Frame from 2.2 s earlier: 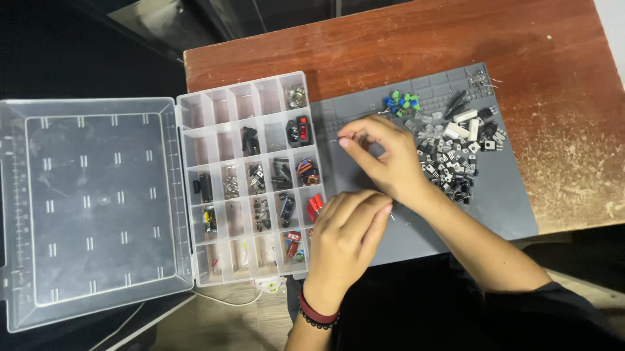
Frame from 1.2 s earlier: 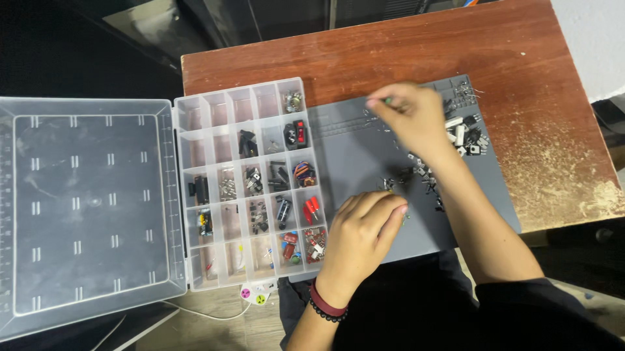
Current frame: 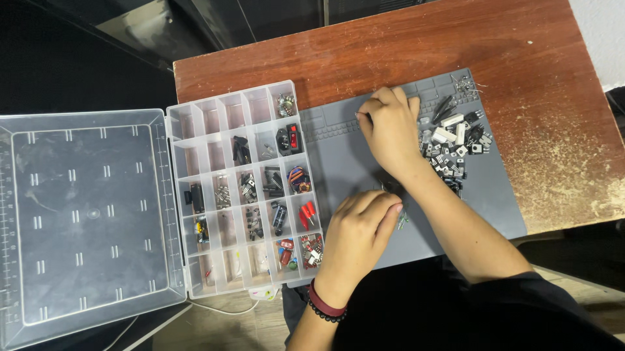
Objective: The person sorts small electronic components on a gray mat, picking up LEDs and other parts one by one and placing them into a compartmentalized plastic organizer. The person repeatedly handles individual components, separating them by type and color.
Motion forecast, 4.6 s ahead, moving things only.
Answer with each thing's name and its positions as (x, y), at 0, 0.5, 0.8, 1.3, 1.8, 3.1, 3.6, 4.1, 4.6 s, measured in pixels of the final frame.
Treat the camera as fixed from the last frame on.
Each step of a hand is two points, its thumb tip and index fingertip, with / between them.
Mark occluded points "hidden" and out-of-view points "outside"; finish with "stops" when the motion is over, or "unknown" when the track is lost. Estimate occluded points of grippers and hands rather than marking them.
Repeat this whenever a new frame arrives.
small diode with bent leads: (357, 115) (338, 141) (331, 158) (328, 167) (333, 176) (331, 177) (328, 175) stops
left hand: (397, 203)/(400, 205) (332, 178)/(330, 160) (329, 172)/(324, 160) (326, 166)/(326, 167) (329, 175)/(331, 176) (324, 176)/(328, 177) (323, 178)/(327, 176) (324, 183)/(329, 180) (328, 178)/(322, 169)
right hand: (361, 116)/(364, 118) (342, 139)/(342, 139) (334, 155)/(337, 156) (331, 171)/(321, 152) (331, 178)/(335, 174) (329, 177)/(333, 178) (330, 173)/(332, 173) (332, 171)/(327, 173) (330, 165)/(329, 167)

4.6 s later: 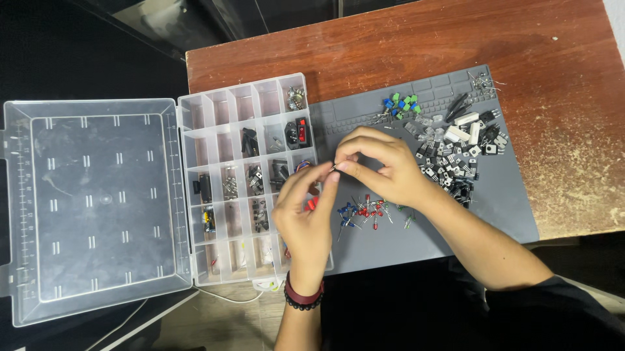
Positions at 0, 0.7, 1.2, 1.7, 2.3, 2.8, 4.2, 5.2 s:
left hand: (335, 174)/(329, 165) (330, 177)/(337, 172) (337, 179)/(335, 177) (336, 174)/(336, 170) (334, 170)/(325, 156) (335, 169)/(337, 164) stops
right hand: (337, 161)/(336, 163) (339, 167)/(336, 169) (339, 168)/(336, 166) (344, 169)/(348, 168) (345, 159)/(347, 159) (346, 160)/(343, 158) (343, 165)/(345, 166) (341, 162)/(339, 164)

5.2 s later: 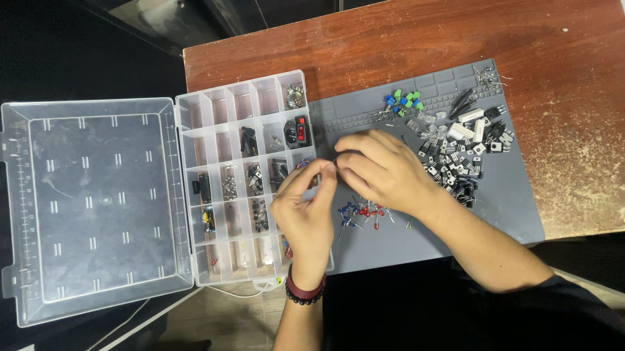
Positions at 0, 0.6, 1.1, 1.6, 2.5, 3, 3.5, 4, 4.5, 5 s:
small diode with bent leads: (334, 163) (347, 158) (341, 157) (353, 164) (369, 163) (365, 160) (362, 164) (357, 173) (365, 173) (373, 185)
left hand: (329, 167)/(332, 164) (342, 169)/(343, 159) (346, 168)/(332, 144) (350, 170)/(348, 159) (366, 169)/(365, 163) (368, 169)/(361, 159) (356, 165)/(359, 160) (356, 175)/(354, 162) (364, 177)/(363, 166) (372, 187)/(379, 182)
right hand: (340, 163)/(339, 165) (352, 155)/(349, 154) (347, 155)/(343, 156) (360, 156)/(353, 158) (375, 163)/(366, 164) (367, 161)/(360, 155) (369, 166)/(361, 161) (370, 176)/(357, 173) (378, 169)/(366, 180) (382, 170)/(376, 185)

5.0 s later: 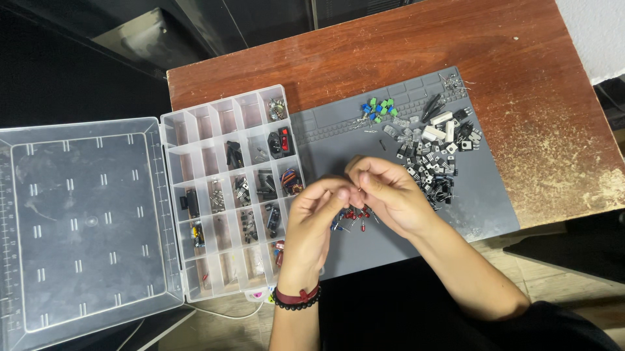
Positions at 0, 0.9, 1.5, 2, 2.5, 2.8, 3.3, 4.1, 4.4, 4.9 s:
small diode with bent leads: (352, 185) (348, 180) (349, 192) (345, 194) (342, 188) (338, 189) (349, 195) (317, 183) (265, 156) (259, 155)
left hand: (350, 187)/(358, 183) (340, 181)/(347, 180) (349, 196)/(347, 192) (337, 187)/(338, 188) (342, 185)/(336, 177) (335, 184)/(333, 181) (342, 205)/(351, 192) (301, 207)/(305, 205) (302, 217)/(304, 215) (312, 221)/(313, 217)
right hand: (359, 171)/(355, 186) (352, 188)/(348, 183) (352, 188)/(346, 192) (350, 195)/(346, 199) (344, 194)/(343, 194) (344, 196)/(342, 195) (347, 200)/(346, 204) (325, 186)/(326, 190) (271, 156)/(273, 156) (270, 137)/(267, 134)

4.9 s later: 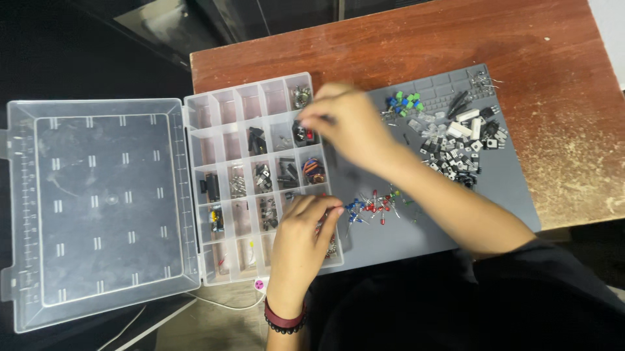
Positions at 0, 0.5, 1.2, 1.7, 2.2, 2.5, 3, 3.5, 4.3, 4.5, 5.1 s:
small dark diode with thin leads: (392, 125) (390, 120) (393, 134) (377, 172) (375, 179) (376, 178) (375, 183) (379, 178) (376, 178) (379, 179) (381, 183)
left hand: (339, 209)/(339, 206) (382, 202)/(376, 196) (376, 186)/(375, 180) (371, 178)/(376, 171) (367, 177)/(371, 172) (367, 178)/(373, 175) (370, 180)/(373, 178) (373, 181)/(376, 180) (370, 182)/(372, 178) (374, 185)/(375, 176) (372, 182)/(378, 184)
right hand: (300, 124)/(297, 120) (391, 124)/(389, 120) (394, 133)/(390, 131) (378, 171)/(384, 170) (377, 185)/(376, 178) (382, 175)/(374, 175) (381, 181)/(378, 176) (386, 178)/(384, 176) (385, 183)/(382, 177) (389, 179)/(385, 176) (390, 181)/(385, 183)

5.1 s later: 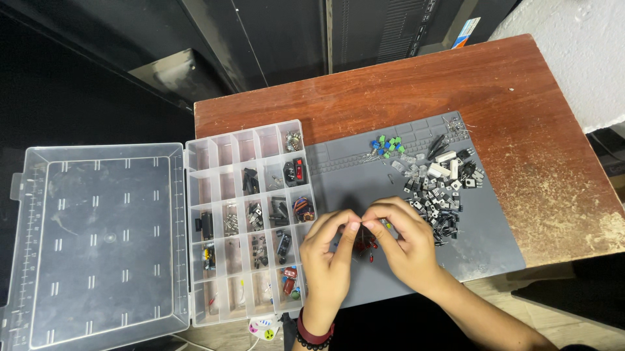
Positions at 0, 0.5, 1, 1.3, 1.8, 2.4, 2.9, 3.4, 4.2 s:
small dark diode with thin leads: (361, 222) (359, 219) (359, 217) (359, 217) (350, 226) (352, 218) (352, 222) (352, 217) (349, 224)
left hand: (353, 222)/(359, 223) (351, 222)/(353, 220) (352, 220)/(354, 218) (353, 225)/(356, 219) (341, 225)/(344, 221) (347, 222)/(349, 216) (347, 225)/(348, 226) (349, 224)/(347, 209) (343, 228)/(343, 225)
right hand: (369, 220)/(366, 222) (364, 222)/(362, 221) (365, 218)/(362, 218) (366, 218)/(362, 220) (354, 232)/(352, 236) (358, 221)/(356, 222) (359, 223)/(358, 224) (360, 219)/(359, 217) (355, 227)/(355, 226)

